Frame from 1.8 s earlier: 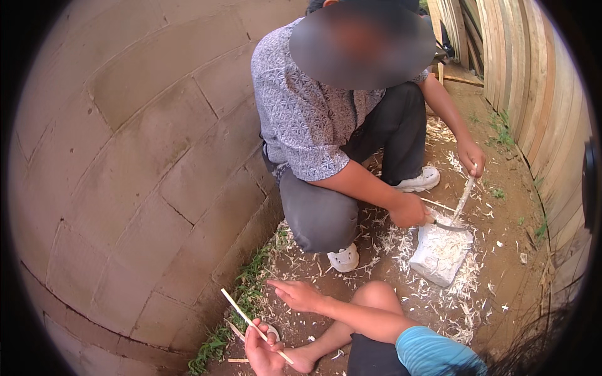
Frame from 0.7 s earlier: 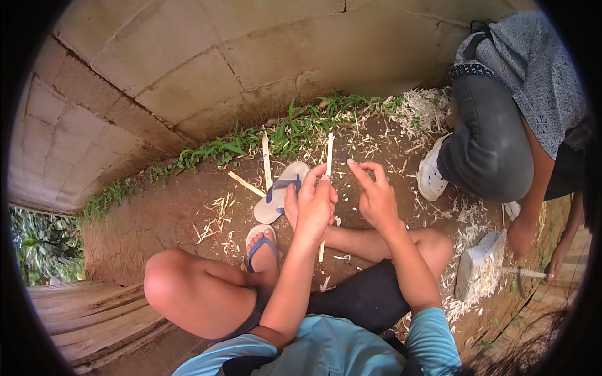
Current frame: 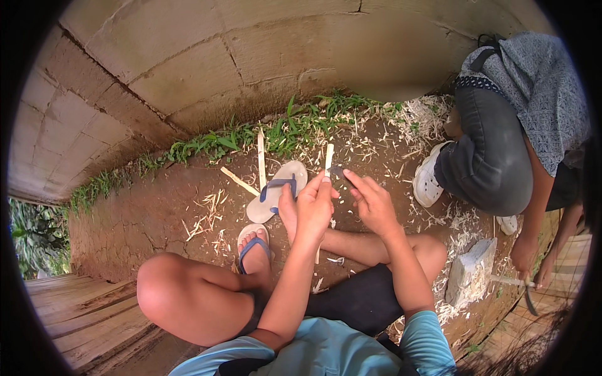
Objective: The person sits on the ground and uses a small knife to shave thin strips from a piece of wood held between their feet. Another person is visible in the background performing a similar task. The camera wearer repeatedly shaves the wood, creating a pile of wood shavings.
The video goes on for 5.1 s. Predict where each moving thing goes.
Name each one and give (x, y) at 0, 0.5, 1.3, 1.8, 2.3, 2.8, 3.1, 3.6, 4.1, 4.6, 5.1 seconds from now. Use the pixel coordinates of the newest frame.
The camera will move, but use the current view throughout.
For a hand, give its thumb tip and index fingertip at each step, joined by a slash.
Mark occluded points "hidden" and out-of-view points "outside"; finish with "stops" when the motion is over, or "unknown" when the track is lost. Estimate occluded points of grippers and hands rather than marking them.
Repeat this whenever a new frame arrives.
thin pale wooden stick: (325, 197) (323, 201) (314, 204) (325, 207) (324, 204) (327, 204) (328, 218) (325, 208) (344, 219) (328, 211) (352, 230)
small knife with wooden handle: (346, 178) (343, 175) (334, 187) (344, 184) (344, 184) (344, 175) (380, 156) (345, 190) (384, 163) (343, 186) (379, 172)
left hand: (327, 179)/(328, 171) (325, 182)/(330, 176) (315, 177)/(318, 179) (329, 186)/(331, 182) (330, 184)/(335, 185) (332, 189)/(330, 178) (339, 197)/(338, 188) (336, 189)/(338, 186) (352, 201)/(349, 191) (331, 192)/(338, 193) (350, 208)/(357, 207)
right hand: (355, 192)/(347, 172) (353, 189)/(344, 165) (339, 192)/(332, 172) (347, 192)/(345, 176) (351, 191)/(345, 181) (354, 181)/(347, 171) (381, 164)/(379, 155) (350, 192)/(346, 183) (379, 161)/(380, 152) (348, 189)/(343, 180) (376, 168)/(376, 162)

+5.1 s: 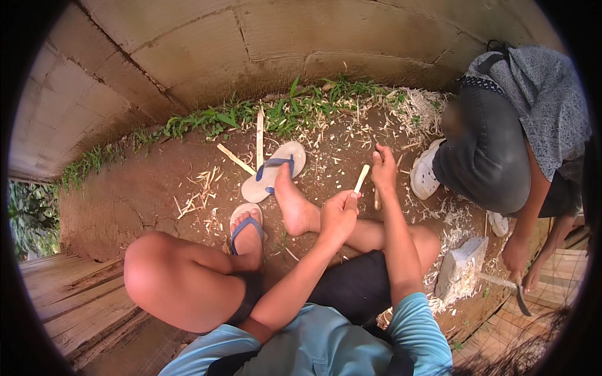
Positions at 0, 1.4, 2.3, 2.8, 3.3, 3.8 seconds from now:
thin pale wooden stick: (348, 214) (329, 194) (334, 198) (328, 197) (355, 217) (337, 195)
small knife with wooden handle: (377, 160) (342, 175) (356, 170) (344, 177) (395, 146) (367, 181)
left hand: (348, 192)/(354, 192) (330, 173)/(338, 182) (334, 172)/(341, 172) (329, 175)/(334, 178) (358, 195)/(365, 195) (342, 175)/(348, 172)
right hand: (374, 155)/(375, 150) (346, 179)/(342, 168) (359, 175)/(356, 165) (350, 180)/(345, 172) (392, 148)/(392, 141) (358, 163)/(355, 158)

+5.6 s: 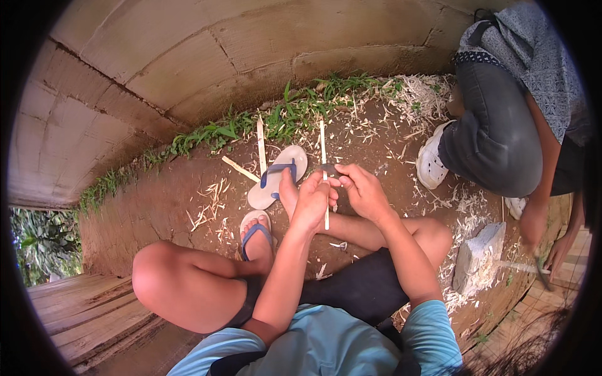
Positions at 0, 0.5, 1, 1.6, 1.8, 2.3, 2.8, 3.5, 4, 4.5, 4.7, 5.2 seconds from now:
thin pale wooden stick: (325, 175) (328, 172) (330, 167) (325, 170) (326, 168) (332, 161) (321, 158) (321, 159) (318, 160) (317, 161) (318, 160) (312, 163)
small knife with wooden handle: (340, 172) (337, 178) (341, 171) (335, 175) (335, 175) (338, 177) (326, 173) (328, 171) (325, 172) (325, 173) (327, 173) (324, 168)
left hand: (328, 179)/(334, 171) (330, 179)/(335, 180) (330, 177)/(336, 177) (324, 179)/(329, 185) (329, 181)/(331, 186) (330, 177)/(333, 183) (318, 167)/(320, 179) (319, 168)/(319, 179) (315, 169)/(318, 177) (315, 169)/(320, 176) (315, 169)/(319, 178) (311, 171)/(317, 173)
right hand: (347, 175)/(343, 166) (341, 180)/(336, 171) (342, 173)/(339, 163) (338, 177)/(333, 168) (339, 177)/(334, 168) (337, 182)/(334, 168) (332, 184)/(333, 173) (331, 181)/(332, 172) (330, 180)/(331, 172) (331, 184)/(330, 176) (332, 182)/(330, 174) (330, 174)/(327, 167)

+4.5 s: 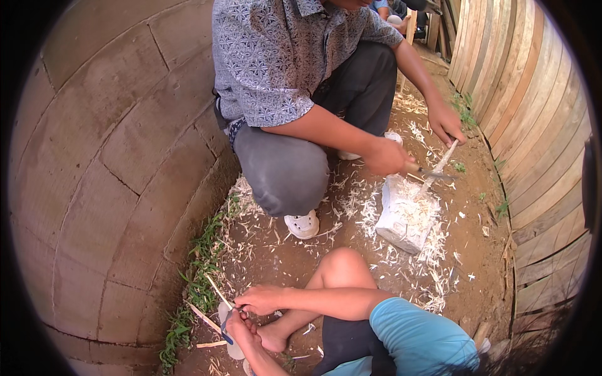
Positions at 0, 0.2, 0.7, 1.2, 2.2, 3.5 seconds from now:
small knife with wooden handle: (237, 307) (239, 307) (236, 305) (242, 264) (237, 281) (240, 285)
right hand: (247, 309)/(242, 306) (247, 308)/(241, 305) (242, 304)/(237, 302) (244, 267)/(242, 262) (240, 282)/(237, 277) (244, 286)/(240, 280)

